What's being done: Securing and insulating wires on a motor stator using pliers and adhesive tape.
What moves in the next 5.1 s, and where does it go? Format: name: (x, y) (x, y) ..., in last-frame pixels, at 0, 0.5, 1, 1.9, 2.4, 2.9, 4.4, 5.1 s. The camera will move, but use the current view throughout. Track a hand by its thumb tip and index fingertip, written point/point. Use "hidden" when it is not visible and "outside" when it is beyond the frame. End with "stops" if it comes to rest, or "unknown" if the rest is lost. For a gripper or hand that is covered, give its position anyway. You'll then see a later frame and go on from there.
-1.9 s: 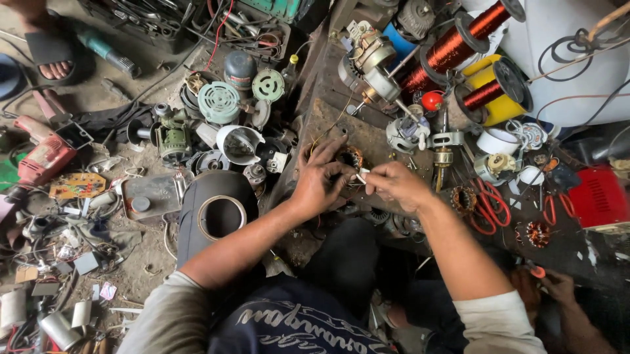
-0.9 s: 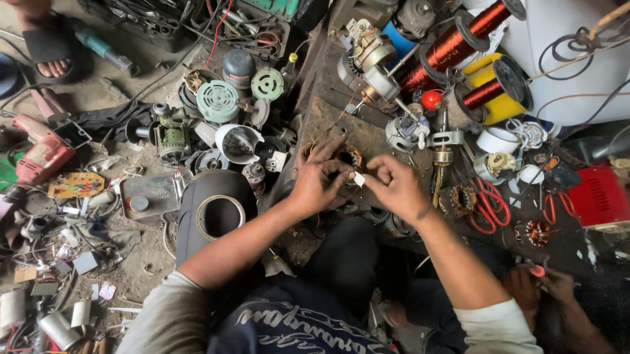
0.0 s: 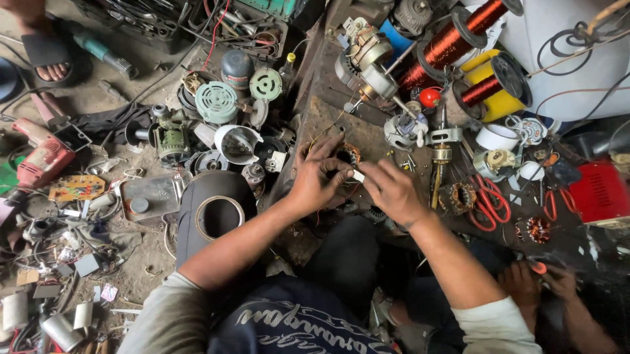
roll of beige masking tape: (219, 218) (219, 218) (219, 218) (219, 218) (217, 212) (286, 221) (296, 270) (280, 260)
scissors with bright red handles: (490, 198) (490, 198) (490, 198) (490, 198) hidden hidden (328, 258) (336, 270)
left hand: (354, 170)/(353, 170) (353, 173)/(354, 171) (353, 172)/(352, 170) (359, 172)/(364, 149) (236, 248)/(242, 185) (285, 244)/(288, 203) (289, 252)/(291, 245) (283, 227)/(284, 216)
right hand: (366, 174)/(362, 166) (362, 169)/(362, 186) (363, 172)/(357, 166) (474, 185)/(478, 180) unknown

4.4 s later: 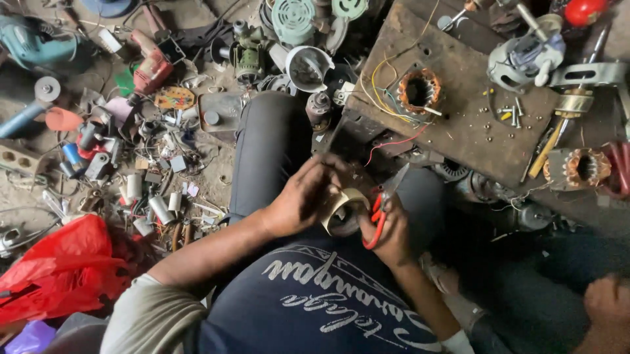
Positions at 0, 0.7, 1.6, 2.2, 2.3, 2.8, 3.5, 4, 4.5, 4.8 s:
roll of beige masking tape: (345, 211) (324, 196) (309, 190) (299, 150) (303, 151) (276, 156) stops
scissors with bright red handles: (382, 206) (385, 222) (380, 216) (458, 270) hidden hidden hidden hidden hidden hidden
small piece of masking tape: hidden hidden hidden (313, 157) (323, 158) (382, 196) (421, 163) (450, 154) (458, 152) (463, 149)
left hand: (337, 191)/(342, 184) (336, 162)/(338, 150) (325, 153)/(331, 130) (307, 149)/(309, 139) (321, 146)/(318, 137) (386, 187)/(386, 187) (431, 124)/(433, 121) (405, 121)/(405, 119) (418, 134)/(414, 137) (414, 157)/(417, 153)
right hand: (356, 199)/(367, 198) (368, 231)/(392, 211) (367, 217)/(379, 200) (441, 276)/(443, 273) (413, 294)/(420, 294) (444, 251)/(455, 242) (420, 164)/(427, 149) (450, 155)/(432, 161) (459, 157)/(443, 144) (461, 154)/(446, 144)

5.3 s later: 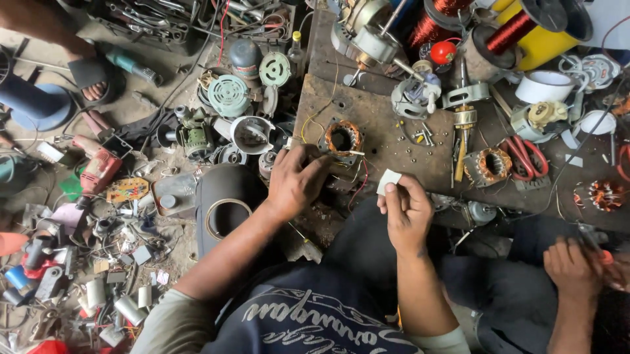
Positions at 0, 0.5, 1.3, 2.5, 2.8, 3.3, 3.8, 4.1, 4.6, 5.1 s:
small piece of masking tape: (389, 182) (374, 168) (360, 157) (358, 156) (356, 156) (355, 157) (355, 158) (354, 160) (352, 159) (357, 154)
left hand: (328, 161)/(332, 159) (342, 170)/(335, 168) (346, 144)/(344, 137) (352, 155)/(349, 150) stops
right hand: (391, 184)/(386, 178) (376, 170)/(365, 166) (357, 160)/(356, 159) (365, 157)/(370, 113) (362, 161)/(365, 119) (357, 154)/(355, 139) (363, 143)/(358, 151) (360, 151)/(357, 152) (368, 149)/(352, 144) (363, 155)/(366, 141)

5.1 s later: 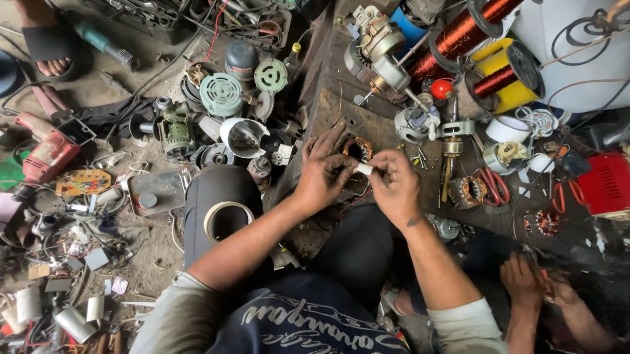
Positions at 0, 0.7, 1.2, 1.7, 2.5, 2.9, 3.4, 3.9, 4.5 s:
right hand: (370, 171)/(375, 157) (368, 169)/(362, 168) (367, 167)/(370, 158) (373, 167)/(367, 166) (370, 169)/(361, 165) (367, 170)/(369, 168) (368, 167)/(371, 176) (374, 169)/(366, 162) (365, 170)/(362, 166)

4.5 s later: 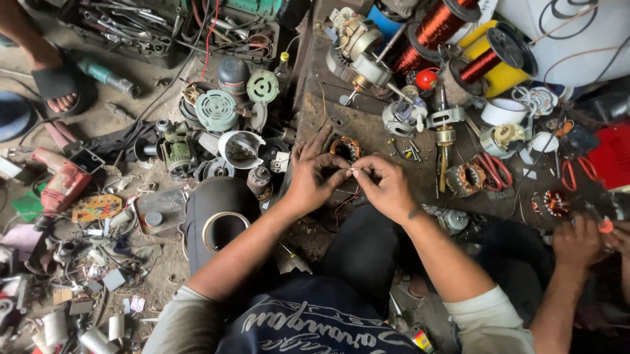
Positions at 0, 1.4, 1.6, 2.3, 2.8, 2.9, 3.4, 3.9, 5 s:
roll of beige masking tape: (225, 232) (224, 220) (282, 230) (278, 226) (267, 234) (269, 236) (229, 223) hidden (217, 239)
scissors with dull red handles: (493, 170) hidden hidden (299, 245) (322, 242) (323, 244) (406, 226) (523, 203) (500, 189)
small piece of masking tape: hidden hidden hidden hidden hidden hidden hidden (282, 221) (352, 187)
left hand: (350, 173)/(348, 169) (240, 239)/(242, 201) (279, 243)/(283, 226) (266, 200)/(268, 203) (276, 200)/(276, 194) (278, 203)/(278, 194) (239, 207)/(242, 192) (272, 221)/(277, 212) (346, 173)/(340, 175)

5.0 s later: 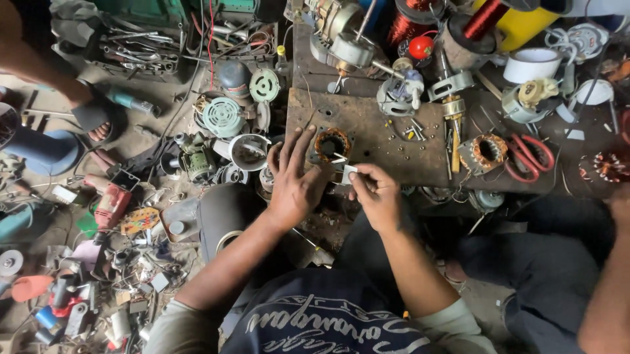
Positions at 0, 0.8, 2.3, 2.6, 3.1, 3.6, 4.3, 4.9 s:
small piece of masking tape: (349, 175) (347, 174) (351, 174) (350, 175) (357, 163) (348, 164) (350, 163) (338, 172)
left hand: (331, 165)/(325, 168) (337, 171)/(336, 166) (343, 163)/(343, 161) (343, 164)/(345, 161) (345, 163)/(346, 161) (337, 159)/(334, 156) (342, 163)/(342, 159) (335, 172)/(334, 169)
right hand: (354, 176)/(352, 170) (351, 178)/(347, 171) (369, 166)/(351, 157) (356, 168)/(352, 162) (353, 164)/(359, 168) (353, 162)/(357, 153) (350, 163)/(356, 163) (333, 181)/(335, 176)

